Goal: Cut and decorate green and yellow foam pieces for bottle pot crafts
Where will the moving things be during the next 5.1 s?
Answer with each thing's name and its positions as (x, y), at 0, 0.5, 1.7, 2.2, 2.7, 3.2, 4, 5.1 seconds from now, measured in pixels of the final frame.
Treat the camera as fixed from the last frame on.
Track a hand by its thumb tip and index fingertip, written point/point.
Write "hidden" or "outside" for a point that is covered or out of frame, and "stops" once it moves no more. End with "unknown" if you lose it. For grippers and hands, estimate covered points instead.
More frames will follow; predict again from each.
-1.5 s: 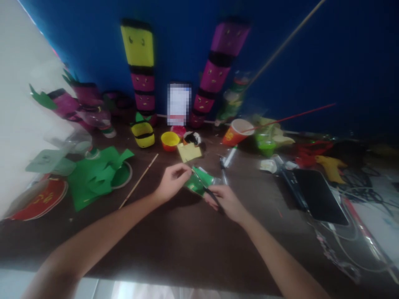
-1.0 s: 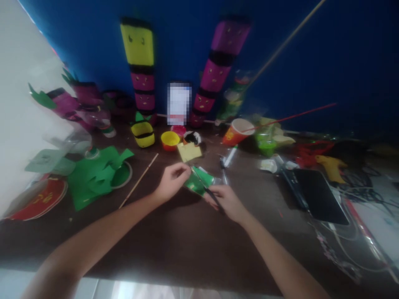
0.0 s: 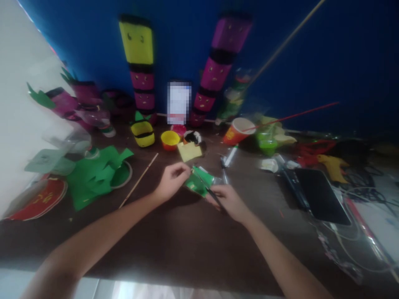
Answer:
right hand: (204, 196)/(218, 203) (204, 194)/(217, 203) (206, 197)/(212, 205) (205, 194)/(212, 204) (205, 194)/(214, 204) (207, 192)/(216, 202) (203, 195)/(210, 205) (203, 195)/(209, 205)

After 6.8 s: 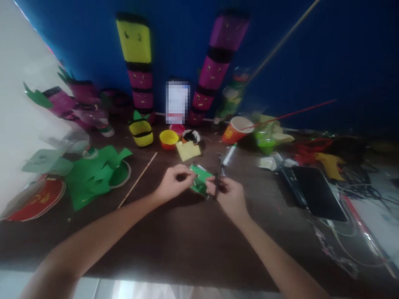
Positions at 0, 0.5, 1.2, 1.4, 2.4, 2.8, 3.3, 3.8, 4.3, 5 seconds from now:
black-handled scissors: (219, 179) (217, 176) (218, 171) (224, 169) (219, 175) (215, 181) (215, 178) (214, 181) (211, 187) (206, 189)
left hand: (194, 176)/(195, 179) (198, 183)/(199, 187) (187, 182)/(189, 177) (189, 185)/(189, 178) (193, 179)/(192, 181) (194, 189)/(199, 190) (195, 195)/(199, 200) (198, 188)/(199, 190) (188, 166)/(188, 169) (192, 173)/(192, 177)
right hand: (205, 183)/(207, 184) (203, 183)/(205, 185) (215, 179)/(215, 180) (218, 175)/(217, 175) (211, 181)/(213, 186) (204, 185)/(210, 195) (204, 188)/(211, 195) (202, 189)/(208, 193) (202, 193)/(211, 200) (200, 194)/(214, 205)

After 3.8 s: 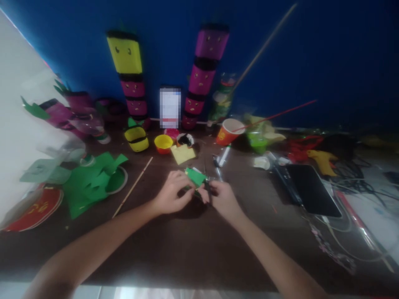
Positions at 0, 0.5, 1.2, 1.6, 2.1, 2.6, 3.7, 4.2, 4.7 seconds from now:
black-handled scissors: (207, 182) (205, 188) (200, 191) stops
left hand: (192, 190)/(194, 192) (181, 169)/(183, 172) (186, 175)/(186, 180) stops
right hand: (196, 191)/(202, 195) (196, 195)/(206, 201) (194, 196)/(208, 206) (195, 195)/(203, 205) (195, 194)/(202, 205) (195, 193)/(204, 205) stops

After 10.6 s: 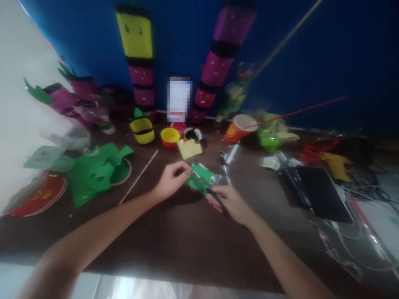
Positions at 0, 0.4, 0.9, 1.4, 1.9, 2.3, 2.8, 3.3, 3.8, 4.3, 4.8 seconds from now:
black-handled scissors: (209, 190) (212, 190) (223, 177) (227, 170) (235, 161) (245, 162) (274, 178) (272, 182) stops
thin roll of white tape: (120, 171) (120, 171) (120, 171) (120, 171) (120, 171) (120, 171) (120, 171) (120, 171) (122, 161) (178, 167) (179, 175)
left hand: (191, 171)/(190, 175) (191, 171)/(190, 175) (193, 176)/(194, 178) (189, 176)/(193, 174) (176, 172)/(175, 170) (163, 173)/(166, 174) (159, 171)/(163, 167) (134, 171)/(137, 167) (123, 166)/(125, 163) (161, 164)/(166, 159) (166, 176)/(171, 167)
right hand: (204, 196)/(215, 205) (206, 194)/(218, 203) (215, 183)/(226, 194) (221, 178)/(226, 187) (237, 171)/(238, 170) (252, 167)/(250, 168) (274, 184)/(271, 180) (261, 187)/(269, 178) (271, 192)/(271, 185) (296, 191)/(291, 181) (296, 198)/(293, 190)

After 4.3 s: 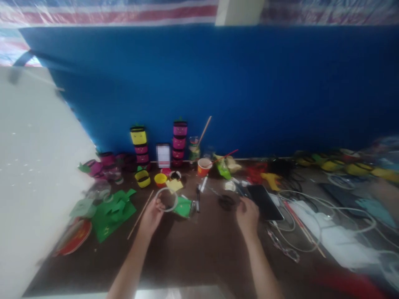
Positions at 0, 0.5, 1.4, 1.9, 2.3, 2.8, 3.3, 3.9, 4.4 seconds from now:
thin roll of white tape: (166, 199) (167, 204) (177, 215) (179, 216) (177, 209) (169, 205) (166, 205) (167, 206) (170, 206)
black and yellow utility knife: (244, 195) (243, 201) (203, 204) (201, 207) (205, 210) (200, 225) (191, 224) stops
left hand: (156, 199)/(159, 195) (159, 206)/(162, 200) (178, 230)/(177, 212) (180, 237)/(176, 206) (178, 224)/(180, 214) (169, 214)/(172, 214) (168, 215)/(170, 214) (169, 215)/(172, 215) (172, 212)/(174, 215)
right hand: (240, 203)/(238, 197) (243, 208)/(244, 204) (194, 219)/(199, 213) (192, 219)/(196, 213) (202, 224)/(199, 214) (208, 241)/(206, 227) (200, 240)/(196, 224) stops

